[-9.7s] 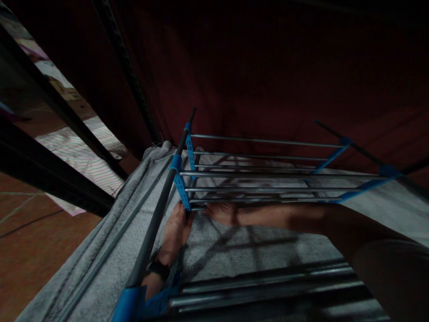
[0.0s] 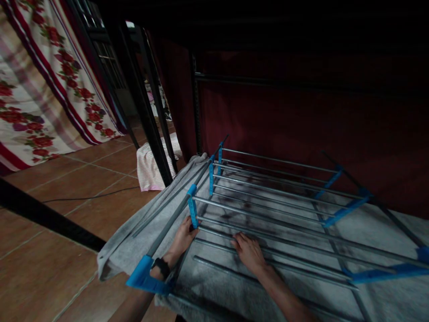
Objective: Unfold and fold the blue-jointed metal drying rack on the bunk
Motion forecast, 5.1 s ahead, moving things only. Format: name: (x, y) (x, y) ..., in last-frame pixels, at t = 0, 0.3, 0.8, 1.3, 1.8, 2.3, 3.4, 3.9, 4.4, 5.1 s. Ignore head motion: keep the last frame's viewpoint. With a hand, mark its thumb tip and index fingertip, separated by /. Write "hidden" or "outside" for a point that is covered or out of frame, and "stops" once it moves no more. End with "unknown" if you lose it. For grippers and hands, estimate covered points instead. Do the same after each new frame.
metal rack with blue plastic joints: (268, 224) (267, 225) (267, 224) (266, 224) (265, 225) (265, 225) (258, 216) (260, 206) (258, 217) (274, 227)
right hand: (234, 242)/(232, 241) (233, 242)/(232, 242) (233, 242)/(232, 243) (233, 243)/(233, 245) (234, 243)/(234, 246) (234, 243)/(233, 245) (246, 244)/(248, 242) (245, 244)/(248, 244) (257, 252)/(251, 246) (242, 232)/(233, 227)

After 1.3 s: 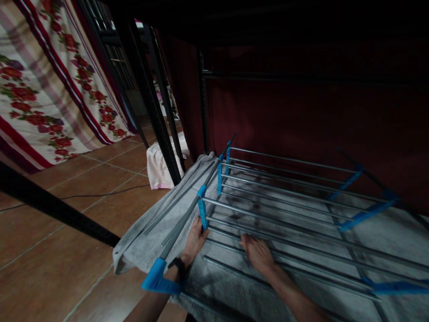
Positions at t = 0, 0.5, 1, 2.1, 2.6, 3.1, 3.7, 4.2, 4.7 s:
metal rack with blue plastic joints: (276, 225) (275, 226) (275, 226) (268, 216) (270, 207) (268, 217) (286, 229) (287, 234) (289, 234)
right hand: (242, 243)/(242, 245) (243, 243)/(242, 246) (243, 243)/(242, 245) (256, 245)/(257, 243) (255, 245)/(257, 245) (267, 254)/(261, 247) (252, 233)/(243, 228) (247, 231)/(244, 231) (244, 229)/(243, 229)

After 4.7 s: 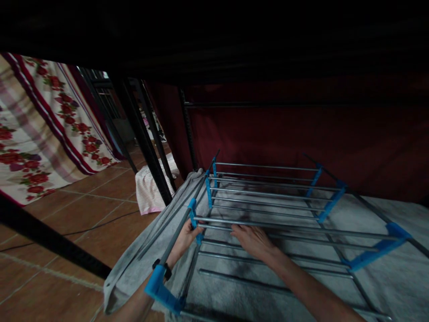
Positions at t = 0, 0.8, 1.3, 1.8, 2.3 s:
right hand: (234, 235)/(234, 235) (233, 232)/(233, 234) (233, 231)/(233, 234) (232, 230)/(231, 231) (233, 231)/(223, 225)

